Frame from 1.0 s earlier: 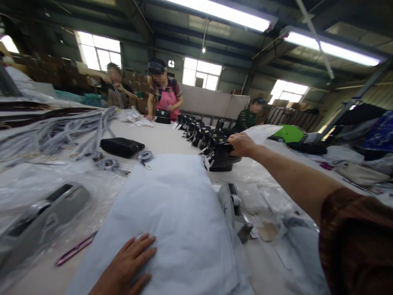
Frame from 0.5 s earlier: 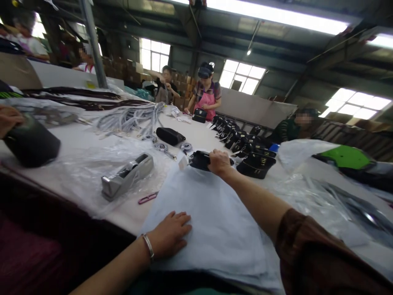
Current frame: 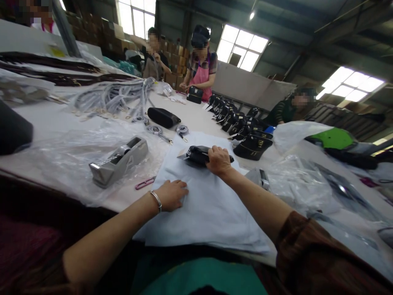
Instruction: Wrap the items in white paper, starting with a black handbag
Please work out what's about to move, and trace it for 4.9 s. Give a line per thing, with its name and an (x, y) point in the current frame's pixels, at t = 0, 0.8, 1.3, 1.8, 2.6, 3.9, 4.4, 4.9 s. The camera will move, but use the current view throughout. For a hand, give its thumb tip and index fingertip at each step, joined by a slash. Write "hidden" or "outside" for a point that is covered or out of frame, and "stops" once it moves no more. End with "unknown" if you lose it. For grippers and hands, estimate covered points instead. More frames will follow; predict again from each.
black handbag: (204, 157) (212, 154) (216, 156) (215, 154) (216, 158) (210, 167) stops
small translucent white sheet: hidden hidden hidden hidden (230, 180) (206, 188) (209, 191) (209, 191)
left hand: (182, 204)/(189, 195) (207, 158)/(210, 151) (207, 157)/(210, 148) (207, 156)/(210, 147) (204, 160)/(208, 149) (192, 180)/(204, 171) (191, 181)/(206, 174) (187, 183)/(187, 178)
right hand: (207, 160)/(209, 154) (218, 162)/(221, 154) (316, 185)/(312, 179) unknown

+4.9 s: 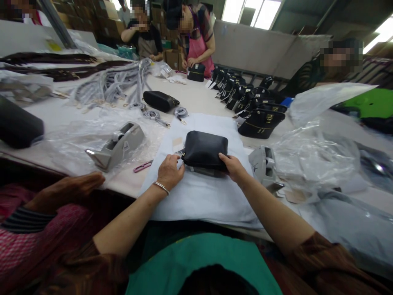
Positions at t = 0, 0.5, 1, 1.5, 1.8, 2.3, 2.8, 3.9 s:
left hand: (182, 165)/(181, 160) (189, 168)/(187, 169) (188, 168)/(187, 169) (191, 167)/(187, 168) (190, 167)/(187, 168) (188, 171)/(185, 172) (180, 164)/(179, 159) (205, 145)/(203, 143)

